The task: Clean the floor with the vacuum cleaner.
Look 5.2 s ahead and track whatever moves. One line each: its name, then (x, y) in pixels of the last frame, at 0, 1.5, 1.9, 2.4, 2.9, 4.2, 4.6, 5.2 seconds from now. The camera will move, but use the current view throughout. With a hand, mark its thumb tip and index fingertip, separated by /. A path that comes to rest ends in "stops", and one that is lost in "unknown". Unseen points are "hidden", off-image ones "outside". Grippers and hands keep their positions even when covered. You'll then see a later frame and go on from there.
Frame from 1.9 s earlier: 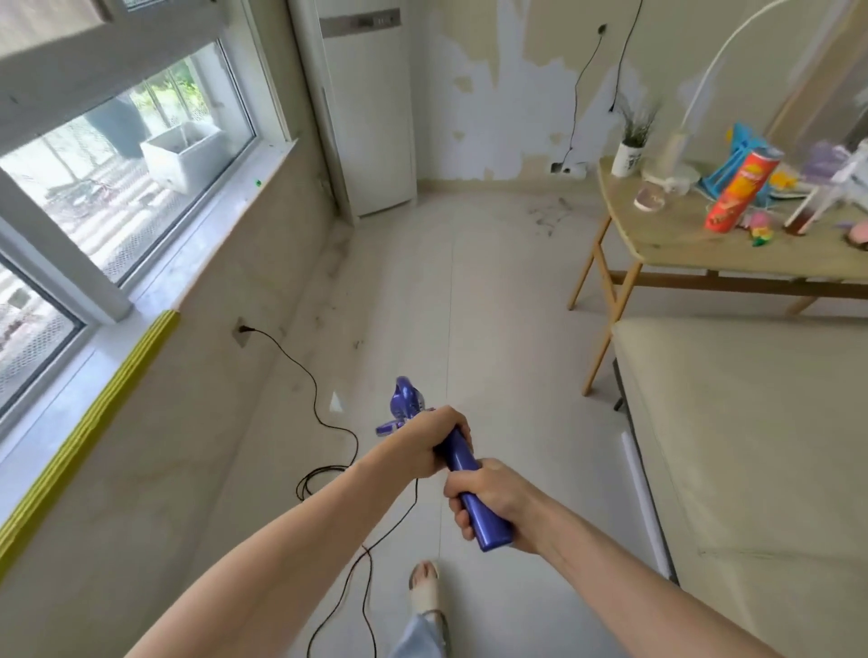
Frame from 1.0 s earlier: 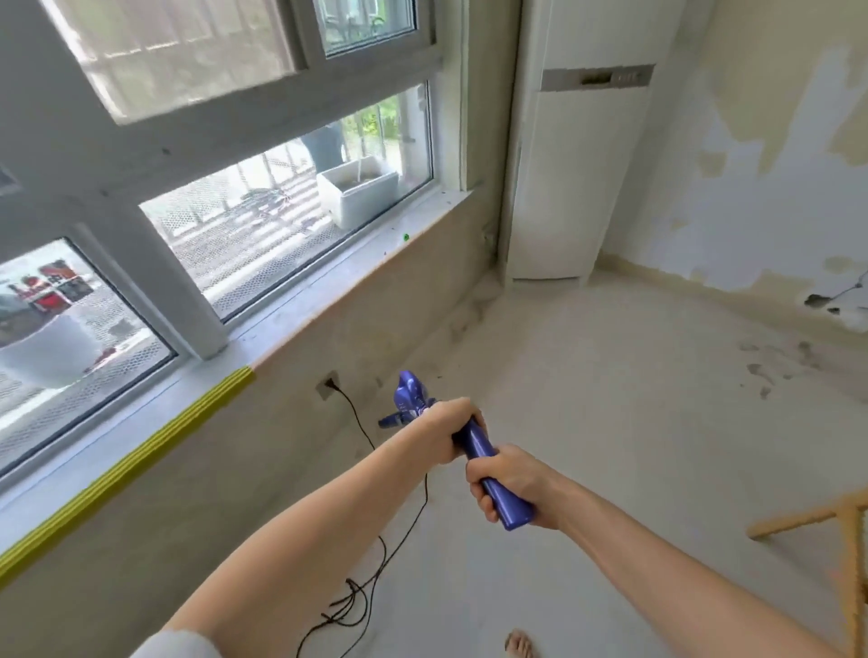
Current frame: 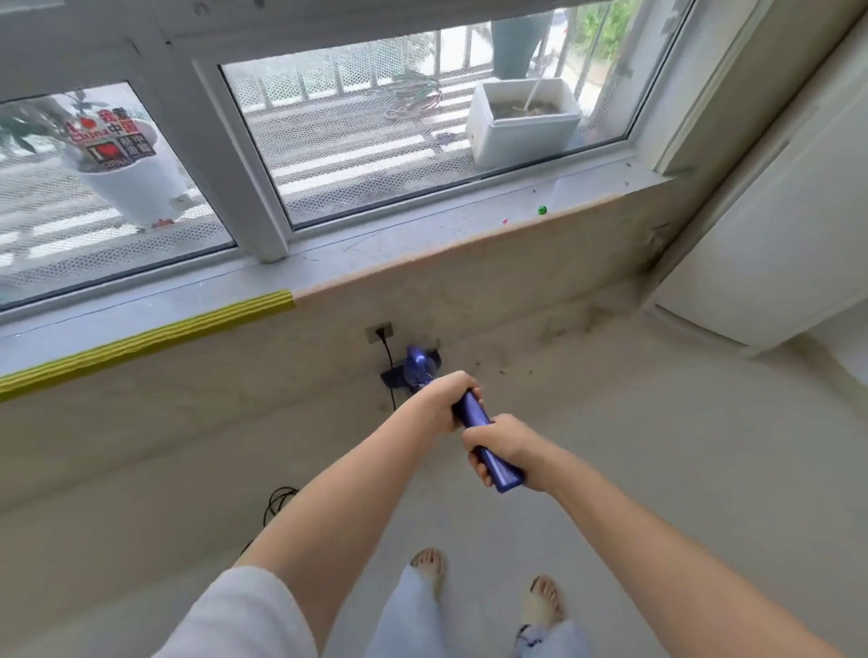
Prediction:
purple corded stick vacuum cleaner: (467, 407) (514, 373) (537, 398) (526, 398) (526, 391) (632, 363) (616, 361) (606, 350)
left hand: (478, 395)/(477, 393) (520, 362)/(519, 357) (541, 385)/(540, 382) (531, 384)/(524, 379) (527, 377)/(516, 367) (622, 354)/(631, 346) (614, 349)/(613, 344) (599, 341)/(602, 335)
right hand: (468, 447)/(468, 446) (531, 406)/(521, 400) (554, 442)/(553, 431) (541, 446)/(542, 434) (537, 440)/(537, 423) (656, 404)/(644, 393) (642, 398)/(628, 387) (629, 387)/(625, 380)

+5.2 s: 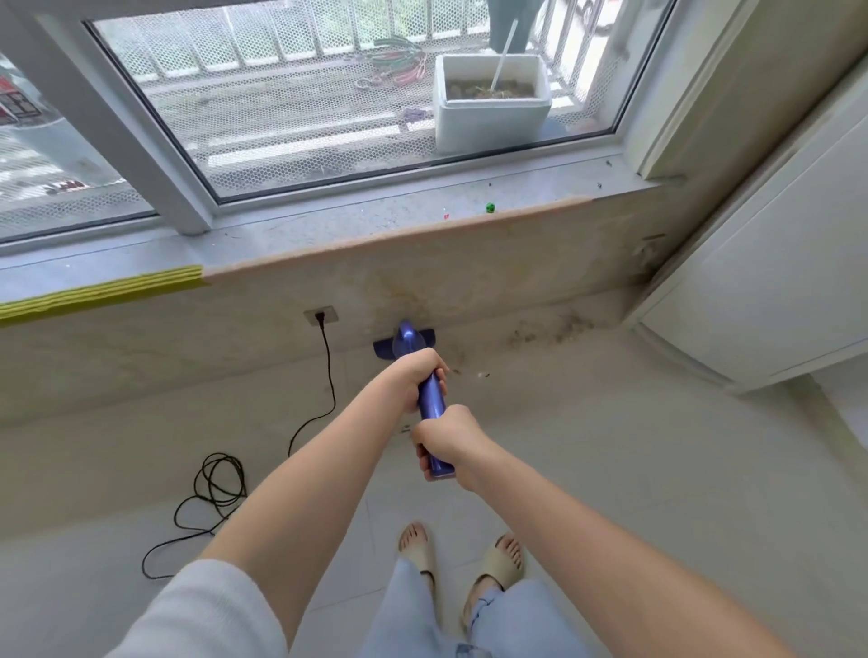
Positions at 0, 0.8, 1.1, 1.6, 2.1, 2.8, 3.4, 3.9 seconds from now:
purple corded stick vacuum cleaner: (429, 391) (429, 381) (434, 388) (458, 408) (444, 394) (454, 386) (497, 379) (512, 378)
left hand: (444, 376)/(441, 370) (445, 370)/(441, 364) (449, 374)/(445, 369) (464, 393)/(466, 387) (455, 379)/(451, 372) (462, 371)/(461, 365) (504, 367)/(502, 362) (516, 363)/(516, 357)
right hand: (425, 440)/(422, 431) (424, 433)/(418, 424) (432, 439)/(429, 427) (456, 463)/(451, 452) (444, 445)/(439, 437) (456, 433)/(452, 429) (494, 429)/(490, 420) (519, 423)/(513, 415)

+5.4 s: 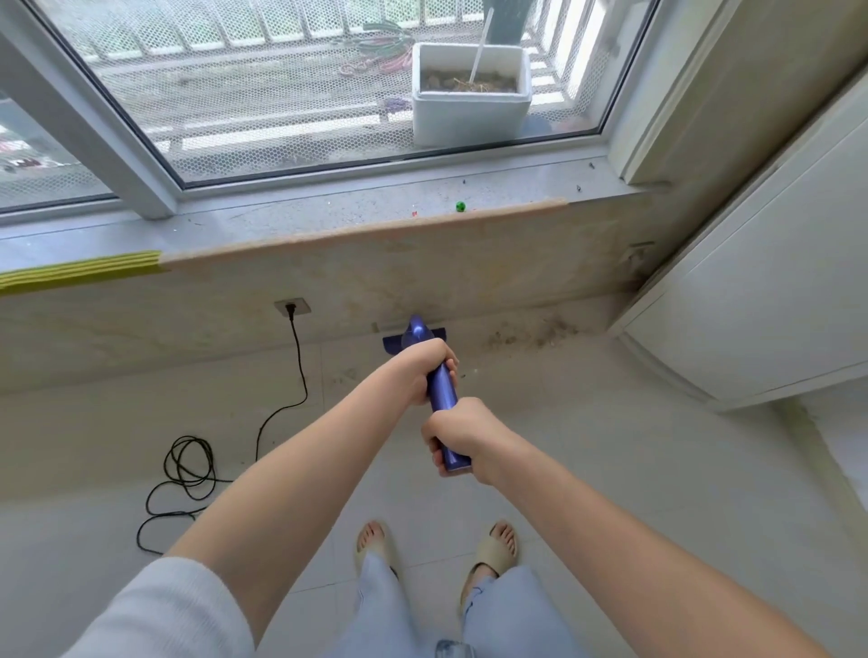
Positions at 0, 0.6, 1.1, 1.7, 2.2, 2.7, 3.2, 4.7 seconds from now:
purple corded stick vacuum cleaner: (439, 383) (454, 370) (363, 403) (274, 397) (269, 395) (265, 407) (199, 404) (417, 386)
left hand: (455, 369)/(451, 363) (470, 348)/(460, 346) (379, 385)/(375, 376) (309, 379)/(295, 374) (305, 377)/(292, 371) (296, 385)/(283, 378) (238, 384)/(239, 378) (430, 370)/(425, 363)
right hand: (436, 439)/(432, 430) (450, 424)/(449, 414) (347, 463)/(346, 451) (249, 458)/(244, 446) (239, 453)/(236, 442) (245, 468)/(237, 459) (163, 468)/(160, 454) (409, 438)/(406, 432)

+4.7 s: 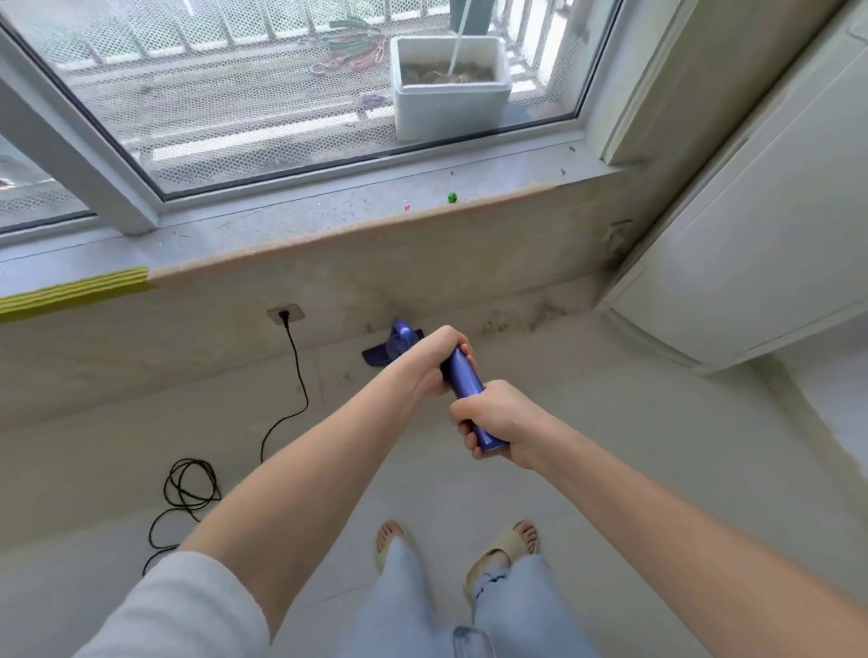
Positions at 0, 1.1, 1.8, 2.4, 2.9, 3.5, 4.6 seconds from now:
purple corded stick vacuum cleaner: (458, 370) (557, 366) (547, 347) (541, 345) (569, 357) (590, 342) (661, 335)
left hand: (464, 355)/(462, 347) (558, 353)/(555, 343) (551, 335)/(551, 327) (546, 334)/(545, 326) (570, 346)/(571, 338) (585, 331)/(589, 324) (658, 325)/(665, 315)
right hand: (461, 420)/(459, 414) (559, 414)/(561, 403) (549, 391)/(548, 384) (545, 389)/(543, 384) (577, 404)/(575, 397) (608, 386)/(606, 380) (668, 380)/(669, 371)

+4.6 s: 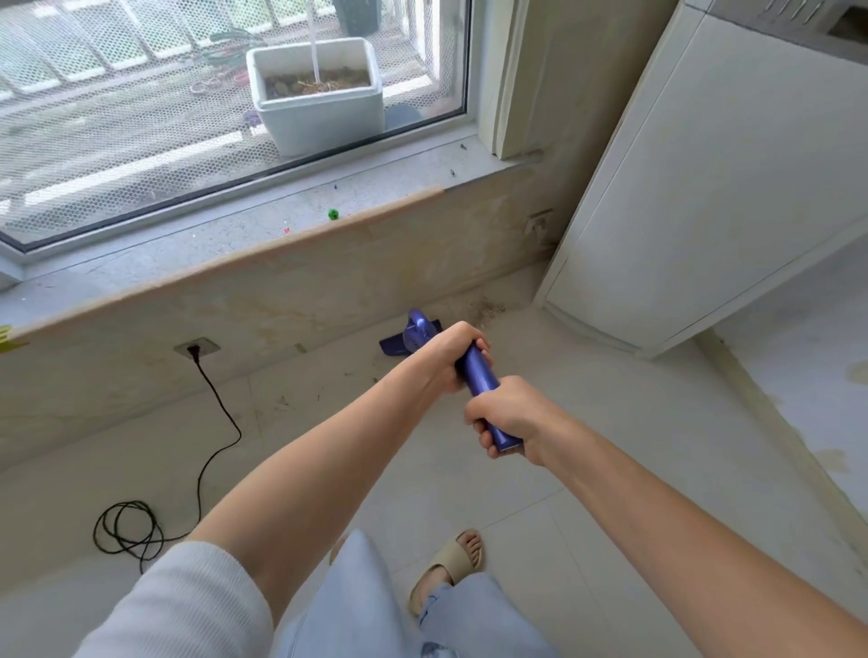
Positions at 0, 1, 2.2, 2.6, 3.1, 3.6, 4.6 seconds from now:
purple corded stick vacuum cleaner: (473, 366) (481, 267) (494, 325) (490, 304) (575, 310) stops
left hand: (484, 350)/(480, 342) (486, 263)/(482, 249) (504, 315)/(498, 307) (499, 293)/(494, 286) (581, 299)/(578, 291) (577, 298)/(576, 289) (574, 293)/(542, 285)
right hand: (473, 418)/(472, 409) (486, 302)/(481, 295) (508, 368)/(503, 361) (501, 346)/(497, 339) (587, 353)/(585, 347) stops

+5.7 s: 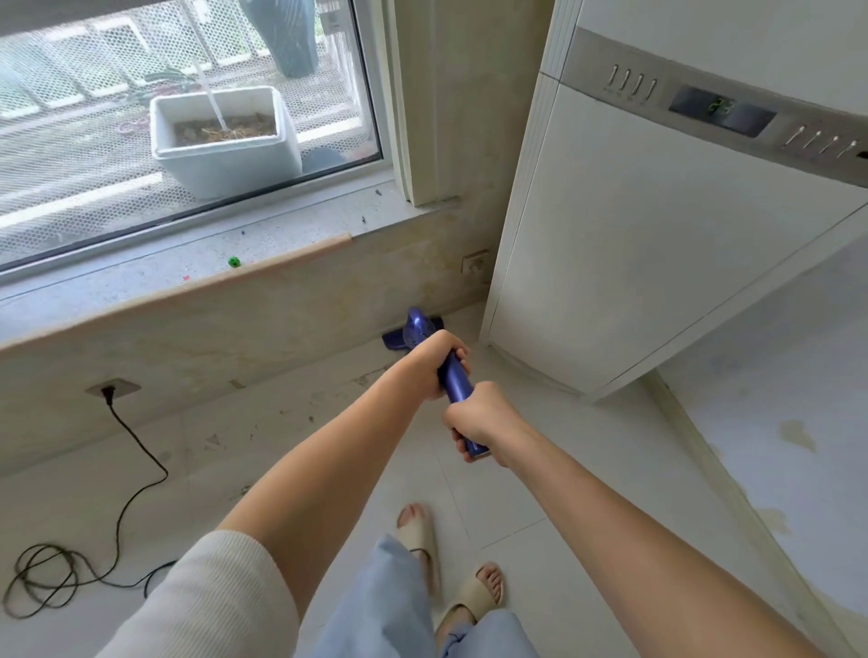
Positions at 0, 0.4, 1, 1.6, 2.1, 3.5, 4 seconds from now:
purple corded stick vacuum cleaner: (452, 373) (471, 348) (494, 314) (562, 317) (566, 297) (570, 331) (538, 318)
left hand: (468, 357)/(463, 352) (479, 338)/(474, 331) (499, 308)/(496, 300) (564, 308)/(567, 302) (568, 289)/(571, 281) (558, 322)/(561, 313) (533, 311)/(532, 301)
right hand: (462, 420)/(457, 415) (486, 392)/(479, 385) (467, 334)/(488, 343) (584, 361)/(575, 353) (584, 336)/(572, 328) (592, 376)/(592, 364) (557, 360)/(552, 351)

